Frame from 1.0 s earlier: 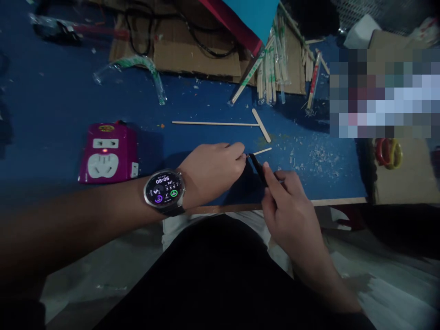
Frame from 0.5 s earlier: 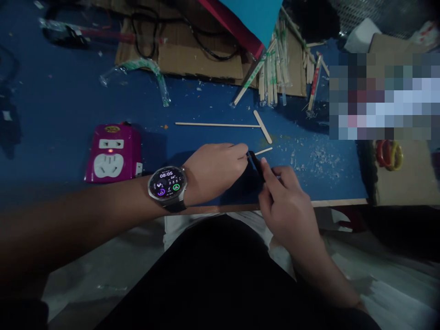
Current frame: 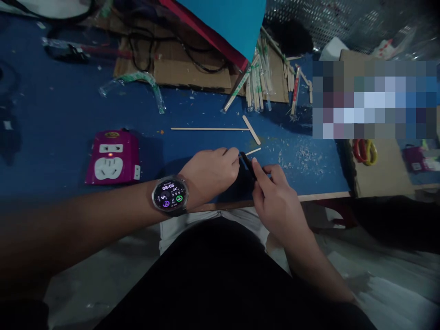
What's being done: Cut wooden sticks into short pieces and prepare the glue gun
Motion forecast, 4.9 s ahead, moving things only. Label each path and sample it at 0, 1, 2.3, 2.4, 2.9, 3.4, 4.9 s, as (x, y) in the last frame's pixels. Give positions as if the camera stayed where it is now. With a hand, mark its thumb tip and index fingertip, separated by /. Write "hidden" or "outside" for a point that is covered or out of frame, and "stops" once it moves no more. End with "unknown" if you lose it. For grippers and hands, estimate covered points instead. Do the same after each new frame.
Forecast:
red and black utility knife: (252, 172) (248, 167) (263, 172) (261, 173) (267, 171) (256, 174) (248, 173)
right hand: (257, 185)/(251, 160) (255, 177)/(246, 154) (265, 183)/(260, 157) (266, 184)/(258, 159) (270, 185)/(264, 158) (263, 194)/(252, 161) (256, 189)/(246, 162)

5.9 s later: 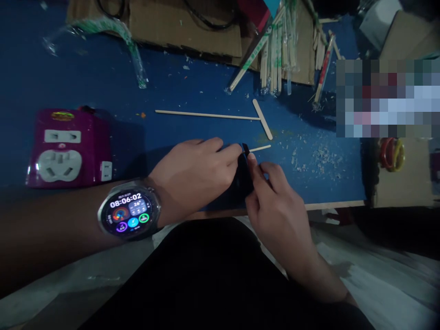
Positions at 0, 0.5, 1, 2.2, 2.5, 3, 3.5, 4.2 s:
red and black utility knife: (250, 171) (250, 171) (250, 171) (248, 165) (249, 166) (283, 180) (280, 169) (295, 155)
thin round wooden stick: (242, 152) (243, 151) (242, 149) (249, 142) (249, 143) (237, 146) (238, 162) (241, 159)
left hand: (221, 167)/(227, 165) (231, 180)/(229, 165) (221, 159)/(227, 158) (223, 156)/(228, 156) (220, 155)/(225, 153) (218, 151)/(227, 150) (222, 164)/(226, 161) (221, 162)/(225, 164)
right hand: (256, 188)/(244, 153) (256, 189)/(248, 155) (256, 189)/(248, 155) (255, 183)/(243, 150) (256, 182)/(245, 150) (282, 192)/(279, 158) (277, 180)/(275, 147) (295, 174)/(291, 143)

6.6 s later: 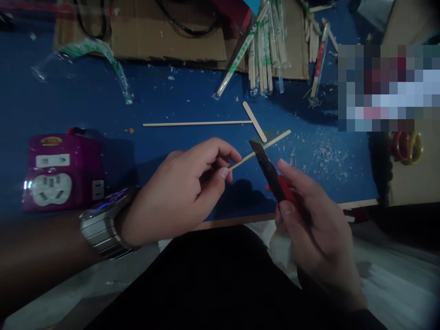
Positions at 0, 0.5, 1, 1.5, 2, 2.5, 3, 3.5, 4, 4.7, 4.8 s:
red and black utility knife: (276, 182) (270, 185) (266, 183) (254, 182) (250, 178) (244, 173) (245, 173) (243, 173) (239, 166) (243, 178) (244, 177)
thin round wooden stick: (234, 166) (234, 166) (231, 165) (235, 155) (231, 157) (240, 152) (241, 151) (233, 155) (238, 147) (230, 159) (229, 159)
left hand: (225, 170)/(238, 162) (225, 170)/(237, 165) (224, 170)/(234, 167) (217, 166)/(224, 167) (221, 164)/(223, 166) (226, 175)/(230, 155) (244, 207)/(232, 141) (244, 206)/(232, 142) (241, 203)/(231, 141) (242, 204)/(232, 141) (239, 205)/(228, 144)
right hand: (278, 205)/(277, 162) (273, 209)/(267, 168) (270, 204)/(263, 165) (258, 199)/(245, 164) (255, 195)/(244, 160) (252, 191)/(241, 158) (252, 195)/(243, 161) (252, 198)/(244, 164) (246, 187)/(238, 153) (251, 202)/(243, 169) (251, 201)/(244, 168)

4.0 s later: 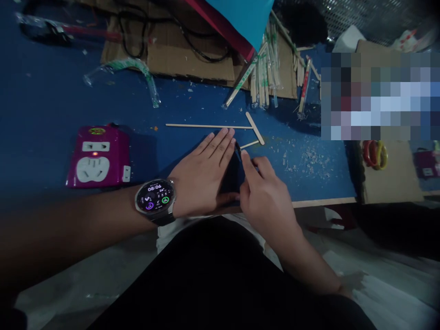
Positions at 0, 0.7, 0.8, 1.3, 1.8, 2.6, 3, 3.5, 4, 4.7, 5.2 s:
red and black utility knife: (242, 162) (245, 172) (245, 172) (243, 171) (242, 168) (241, 169) (239, 166) (241, 169) (241, 168) (245, 165) (272, 162)
thin round wooden stick: (241, 148) (234, 157) (234, 157) (221, 158) (221, 157) (221, 155) (220, 153) (221, 154) (220, 151) (221, 151) (238, 143)
left hand: (243, 194)/(235, 142) (243, 195)/(237, 142) (240, 197)/(233, 145) (245, 209)/(235, 154) (248, 203)/(234, 152) (246, 197)/(233, 148) (245, 197)/(233, 149) (246, 198)/(234, 148) (241, 197)/(234, 147) (239, 187)/(234, 145) (232, 149)/(221, 151)
right hand: (247, 180)/(241, 153) (251, 192)/(245, 166) (251, 192)/(246, 164) (250, 191)/(243, 163) (249, 186)/(243, 159) (249, 187)/(243, 158) (246, 183)/(242, 155) (248, 188)/(243, 159) (247, 185)/(243, 156) (252, 182)/(245, 153) (278, 172)/(268, 142)

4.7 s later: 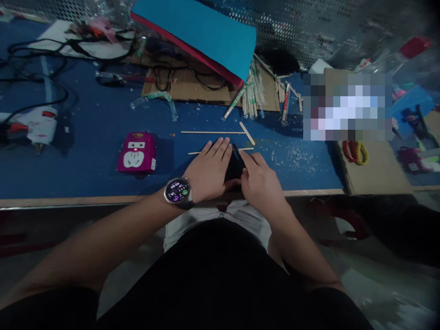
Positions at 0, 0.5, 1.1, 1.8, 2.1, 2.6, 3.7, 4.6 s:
red and black utility knife: (240, 160) (259, 152) (255, 134) (250, 133) stops
thin round wooden stick: (221, 150) (233, 142) (225, 133) (224, 140) (225, 140) (226, 143) (227, 153) (228, 155)
left hand: (236, 178)/(231, 146) (228, 145)/(221, 149) (220, 134)/(217, 140) (218, 142)/(220, 143) (218, 141)/(221, 141) (221, 144)/(219, 150) (217, 152)/(220, 161) (216, 152)/(221, 163)
right hand: (246, 171)/(239, 151) (262, 159)/(253, 138) (256, 136)/(248, 130) (232, 140)/(227, 145) (232, 141)/(227, 145) (231, 145)/(226, 147) (229, 153)/(235, 162) (230, 155)/(233, 165)

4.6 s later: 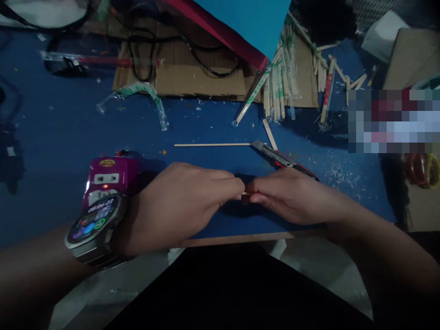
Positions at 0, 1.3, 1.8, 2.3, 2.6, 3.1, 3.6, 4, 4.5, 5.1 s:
red and black utility knife: (282, 160) (282, 160) (282, 160) (282, 160) (282, 160) (282, 160) (282, 160) (282, 160) (298, 147) (262, 196)
thin round wooden stick: (244, 193) (245, 199) (242, 191) (248, 190) (244, 184) (239, 172) (237, 171) (235, 168) (238, 176) (231, 180)
short wooden stick piece: hidden hidden hidden (258, 189) (265, 175) hidden hidden hidden (261, 182) (261, 182)
left hand: (226, 189)/(234, 202) (225, 195)/(232, 211) (223, 188)/(233, 199) (250, 193)/(245, 202) (244, 190)/(255, 192) (236, 178)/(263, 161) (236, 174)/(250, 165) (233, 172)/(242, 158) (232, 179)/(231, 177) (226, 184)/(222, 184)
right hand: (249, 204)/(251, 207) (250, 209)/(251, 213) (247, 193)/(251, 201) (259, 198)/(254, 198) (266, 182)/(261, 190) (252, 167)/(241, 170) (267, 144)/(261, 135) (254, 168)/(247, 153) (292, 153)/(291, 142) (270, 218)/(263, 185)

